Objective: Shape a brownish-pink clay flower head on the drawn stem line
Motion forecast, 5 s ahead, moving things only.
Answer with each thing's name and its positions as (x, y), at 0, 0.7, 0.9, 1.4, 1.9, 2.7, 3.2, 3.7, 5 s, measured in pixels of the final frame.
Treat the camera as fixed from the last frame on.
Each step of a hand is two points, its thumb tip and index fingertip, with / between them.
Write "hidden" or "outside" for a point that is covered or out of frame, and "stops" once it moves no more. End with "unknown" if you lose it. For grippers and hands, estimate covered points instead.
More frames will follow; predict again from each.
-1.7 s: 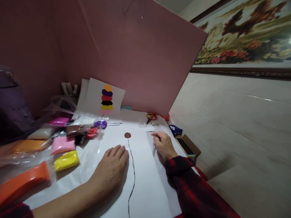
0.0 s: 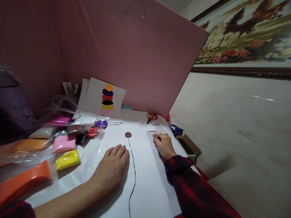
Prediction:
clear plastic fork: (156, 136) (155, 137) (155, 137) (155, 137) (155, 137) (155, 137) (150, 117) (136, 127) (133, 128)
right hand: (155, 137)/(151, 137) (155, 138)/(151, 139) (155, 138)/(151, 139) (154, 138)/(151, 139) (154, 138)/(151, 139) (153, 136)/(152, 140) (147, 116)/(147, 118) (132, 124)/(132, 127) (130, 128)/(130, 130)

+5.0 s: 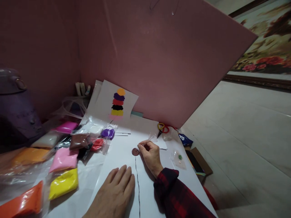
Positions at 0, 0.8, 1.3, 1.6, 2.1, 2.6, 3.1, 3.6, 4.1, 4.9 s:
clear plastic fork: (143, 144) (142, 144) (142, 143) (142, 142) (143, 142) (143, 141) (144, 140) (139, 141) (138, 142) (136, 141)
left hand: (124, 199)/(136, 177) (122, 201)/(135, 178) (123, 199)/(135, 177) (123, 198)/(135, 177) (123, 198)/(135, 177) (123, 200)/(135, 177) (126, 204)/(135, 177) (124, 203)/(135, 176) (119, 205)/(135, 177) (124, 204)/(135, 177)
right hand: (139, 144)/(139, 146) (139, 146)/(137, 148) (139, 145)/(137, 147) (139, 144)/(137, 146) (139, 143)/(138, 145) (139, 143)/(139, 144) (140, 140)/(141, 141) (136, 140)/(136, 141) (133, 143)/(135, 145) (132, 146)/(137, 149)

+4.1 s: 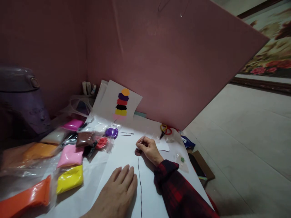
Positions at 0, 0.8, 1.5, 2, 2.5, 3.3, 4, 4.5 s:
clear plastic fork: (141, 142) (139, 141) (139, 140) (139, 139) (139, 138) (146, 137) (146, 144) (146, 144)
left hand: (122, 204)/(137, 177) (126, 202)/(138, 177) (125, 203)/(138, 176) (128, 203)/(137, 177) (131, 203)/(137, 177) (125, 204)/(138, 177) (126, 200)/(137, 176) (127, 200)/(137, 177)
right hand: (137, 143)/(138, 145) (135, 146)/(140, 149) (134, 144)/(136, 148) (136, 143)/(137, 146) (137, 142)/(137, 144) (142, 136)/(143, 137) (143, 142)/(143, 144) (143, 145)/(143, 148)

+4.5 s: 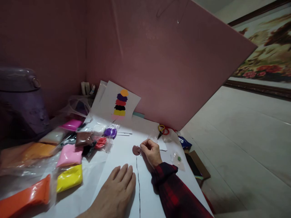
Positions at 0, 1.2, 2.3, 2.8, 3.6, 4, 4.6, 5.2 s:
clear plastic fork: (145, 144) (144, 144) (145, 143) (146, 142) (149, 139) (143, 141) stops
left hand: (126, 198)/(135, 176) (128, 197)/(136, 176) (131, 200)/(136, 175) (131, 199)/(136, 176) (131, 200)/(136, 176) (131, 203)/(136, 176) (129, 198)/(136, 176) (131, 199)/(136, 177)
right hand: (142, 144)/(142, 147) (141, 146)/(141, 149) (143, 144)/(143, 147) (144, 143)/(143, 146) (146, 138)/(146, 138) (140, 140)/(141, 142) stops

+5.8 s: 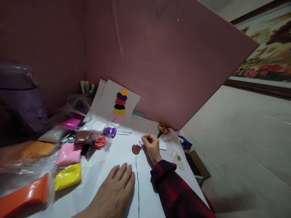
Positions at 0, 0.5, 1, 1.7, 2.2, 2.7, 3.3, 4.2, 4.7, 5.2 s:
clear plastic fork: (145, 139) (142, 140) (142, 140) (147, 138) (143, 144) (140, 150) (147, 146) stops
left hand: (128, 197)/(135, 174) (128, 198)/(135, 175) (127, 196)/(135, 175) (126, 200)/(136, 175) (127, 168)/(127, 155) (130, 164)/(124, 181) (130, 159)/(129, 173) (131, 162)/(129, 167) (130, 164)/(130, 169) (130, 165)/(130, 170)
right hand: (143, 137)/(143, 138) (139, 141)/(139, 143) (139, 140)/(139, 144) (144, 136)/(143, 137) (136, 146)/(137, 149) (134, 148)/(134, 153) (144, 143)/(144, 143) (140, 146)/(141, 148) (141, 147)/(142, 150) (143, 148)/(142, 150)

